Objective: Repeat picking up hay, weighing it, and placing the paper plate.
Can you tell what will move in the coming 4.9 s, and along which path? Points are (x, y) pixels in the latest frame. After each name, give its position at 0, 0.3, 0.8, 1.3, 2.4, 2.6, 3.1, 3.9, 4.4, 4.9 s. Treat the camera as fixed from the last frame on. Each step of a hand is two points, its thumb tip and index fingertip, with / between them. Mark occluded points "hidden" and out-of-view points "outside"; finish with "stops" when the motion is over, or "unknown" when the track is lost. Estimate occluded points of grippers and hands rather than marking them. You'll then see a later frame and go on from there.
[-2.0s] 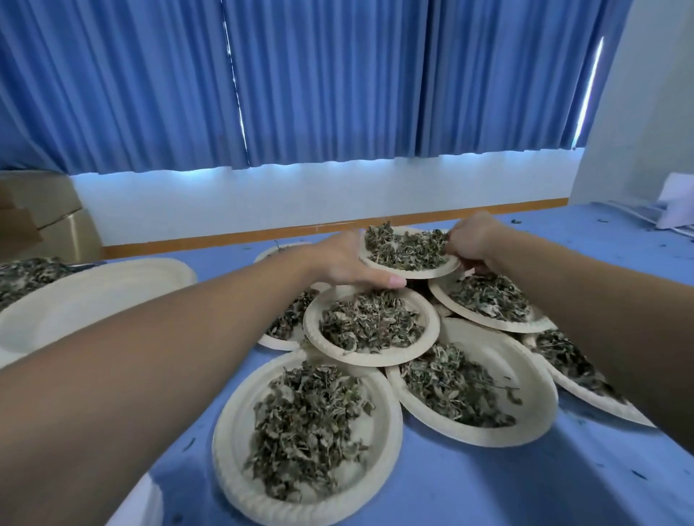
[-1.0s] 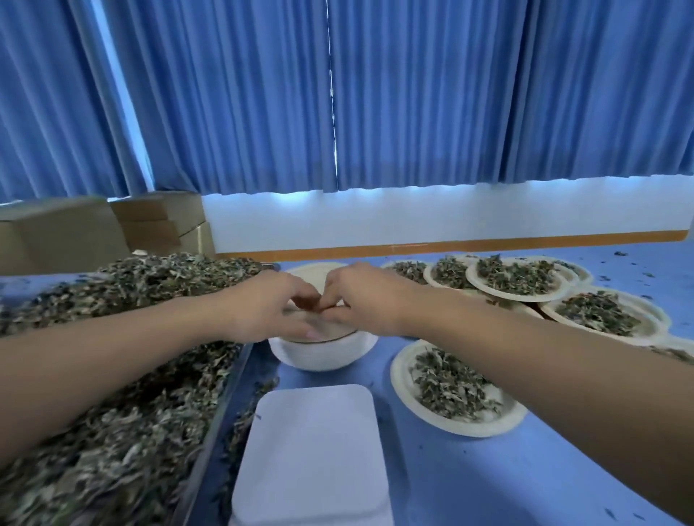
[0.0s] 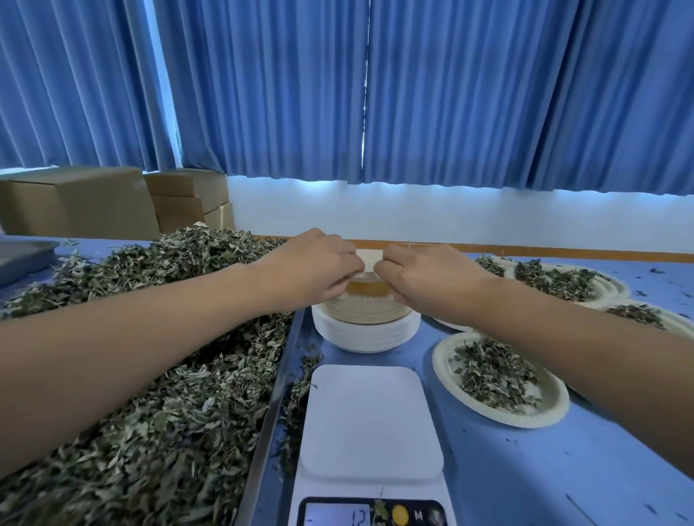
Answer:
paper plate: (367, 267) (366, 276) (358, 422) (360, 404) stops
handful of hay: hidden hidden hidden (270, 375) (349, 390) (353, 393) (353, 393) (353, 393) (353, 393) hidden
handful of hay: hidden hidden hidden hidden hidden hidden (259, 386) (273, 351) (294, 308) (377, 406)
left hand: (356, 276)/(359, 275) (343, 283)/(351, 281) (350, 418)/(351, 409) (255, 392)/(277, 369) (342, 371)/(342, 339) (272, 424)/(285, 374) (228, 431)/(247, 400) (263, 375)/(274, 353) (290, 332)/(294, 324) (289, 354)/(286, 331)
right hand: (393, 277)/(385, 272) (396, 283)/(392, 283) (414, 441)/(398, 416) (452, 410)/(484, 458) (448, 412)/(474, 467) stops

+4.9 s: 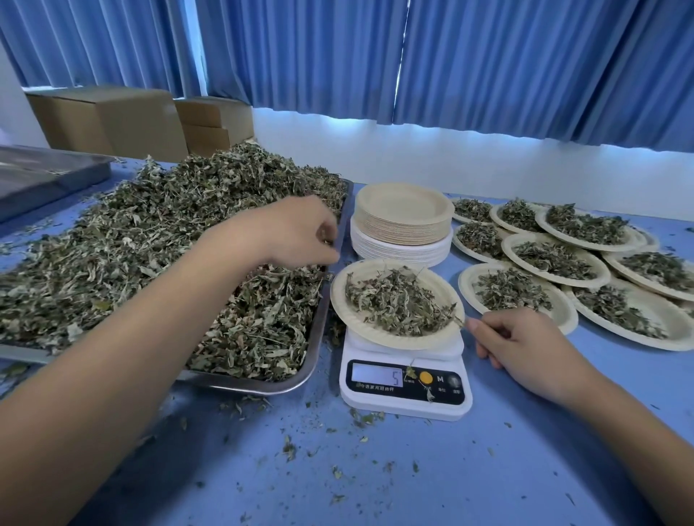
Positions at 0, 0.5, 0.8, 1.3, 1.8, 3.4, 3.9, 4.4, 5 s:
paper plate: (397, 303) (397, 303) (397, 303) (397, 303) (420, 299) outside outside (686, 244) (684, 243)
left hand: (341, 256)/(336, 240) (299, 274)/(304, 270) (296, 301)/(303, 279) (343, 243)/(334, 257) (386, 282)/(374, 283) outside unknown
right hand: (469, 317)/(486, 358) (469, 317)/(482, 355) (468, 317)/(483, 355) (481, 290)/(484, 330) (466, 298)/(492, 314) outside unknown

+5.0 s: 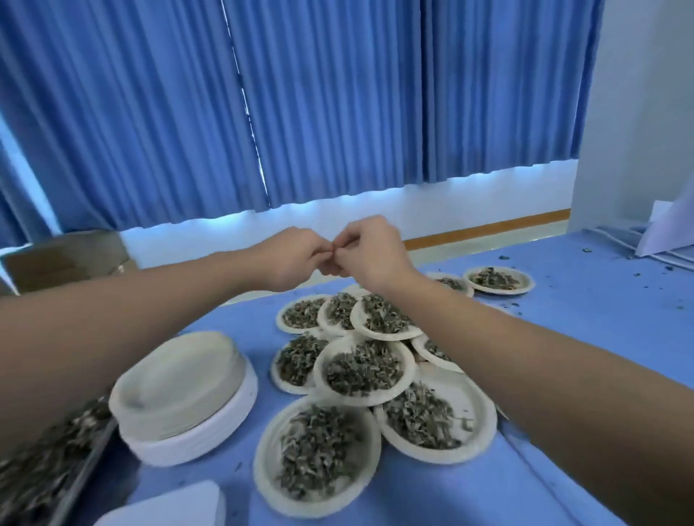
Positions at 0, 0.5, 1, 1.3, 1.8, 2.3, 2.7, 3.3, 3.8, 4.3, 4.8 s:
paper plate: (173, 374) (173, 374) (189, 367) (181, 368) (172, 374) (172, 377) (150, 380) outside outside stops
handful of hay: hidden hidden hidden hidden hidden hidden hidden hidden hidden (68, 489) (52, 452)
left hand: (326, 252)/(328, 274) (122, 410)/(145, 382) (152, 411)/(169, 401) (154, 408)/(171, 399) (152, 410)/(169, 401) (155, 412)/(170, 402) (127, 391)/(143, 380) outside outside/(72, 503) outside/(55, 480) (21, 525)/(29, 465)
right hand: (340, 262)/(335, 262) (159, 392)/(166, 378) (179, 407)/(190, 407) (153, 416)/(185, 402) (150, 415)/(184, 404) (164, 408)/(196, 399) (168, 378)/(165, 374) outside (234, 503)/outside (249, 514)/outside (250, 513)/outside

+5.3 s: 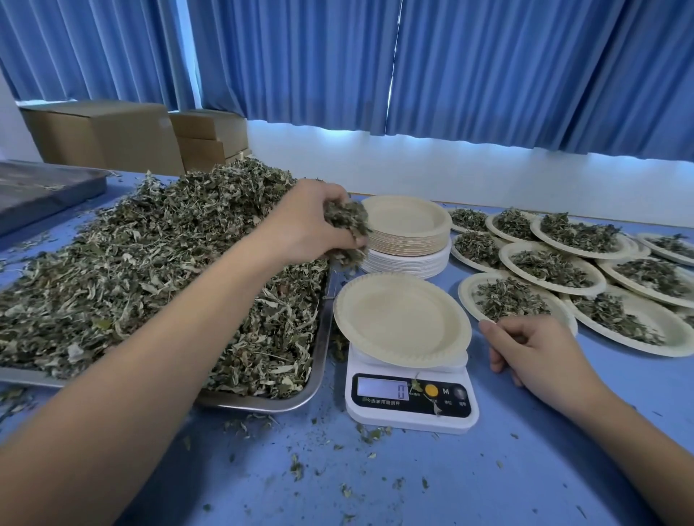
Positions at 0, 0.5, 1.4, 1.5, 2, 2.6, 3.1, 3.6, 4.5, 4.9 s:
handful of hay: (347, 226) (409, 311) (409, 311) (409, 311) hidden hidden hidden hidden hidden hidden
pinch of hay: hidden hidden (311, 250) (332, 242) (384, 308) hidden hidden hidden hidden hidden
pinch of hay: hidden hidden hidden hidden hidden (312, 243) (317, 260) (401, 291) hidden hidden
left hand: (365, 245)/(354, 227) (336, 283)/(344, 260) (315, 271)/(318, 256) (340, 261)/(343, 247) (318, 299)/(313, 280) (316, 254)/(319, 235) (314, 273)/(317, 267) (347, 237)/(344, 240) (301, 312)/(304, 306) (316, 285)/(312, 278)

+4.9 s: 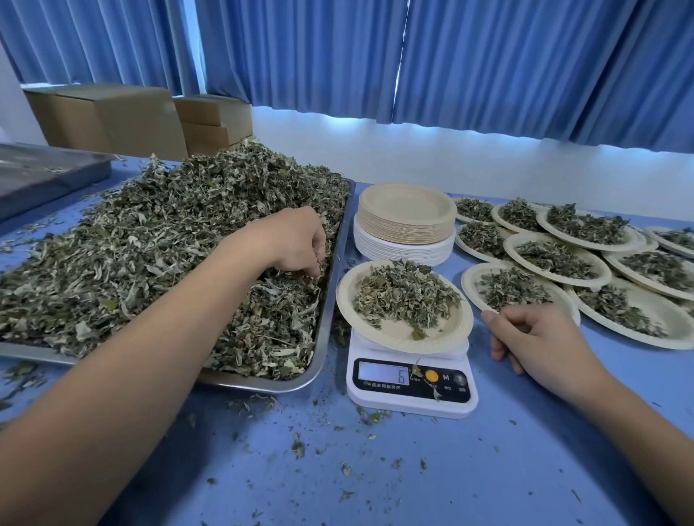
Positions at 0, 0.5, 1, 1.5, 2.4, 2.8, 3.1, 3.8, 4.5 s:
paper plate: (404, 306) (404, 306) (404, 306) (404, 306) (621, 368) outside outside outside outside
pinch of hay: hidden (315, 245) (354, 222) hidden hidden hidden hidden hidden hidden
left hand: (319, 272)/(315, 264) (306, 252)/(316, 250) (352, 227)/(354, 221) (370, 256)/(351, 265) (588, 319)/(579, 324) outside outside outside (435, 236)/(441, 236)
right hand: (485, 310)/(498, 350) (486, 310)/(498, 348) (485, 309)/(498, 349) (480, 298)/(481, 313) outside outside outside outside (453, 186)/(447, 204)

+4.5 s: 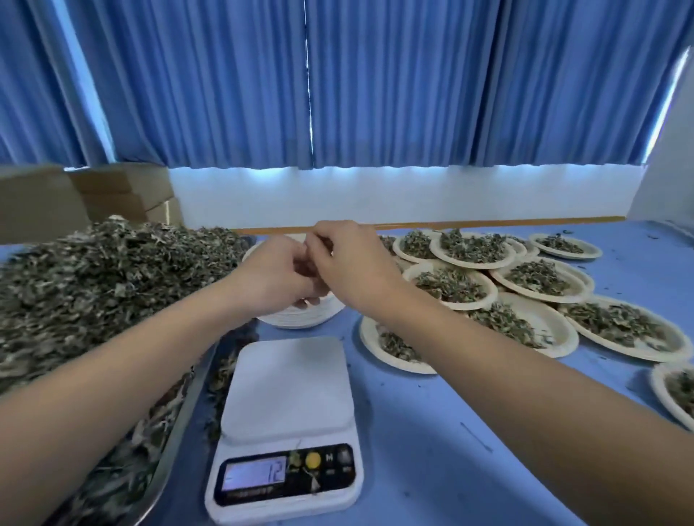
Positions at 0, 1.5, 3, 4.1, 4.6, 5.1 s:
paper plate: (276, 252) (283, 254) (301, 369) stops
handful of hay: hidden hidden (198, 351) (292, 360) stops
handful of hay: hidden hidden hidden hidden (197, 327) (211, 303)
left hand: (314, 290)/(318, 290) (272, 266)/(279, 268) (183, 381)/(203, 346) (149, 447)/(171, 392) (183, 334)/(195, 310) (200, 315)/(205, 291)
right hand: (317, 239)/(316, 258) (301, 264)/(299, 260) (375, 372)/(392, 406) (372, 376)/(392, 409) stops

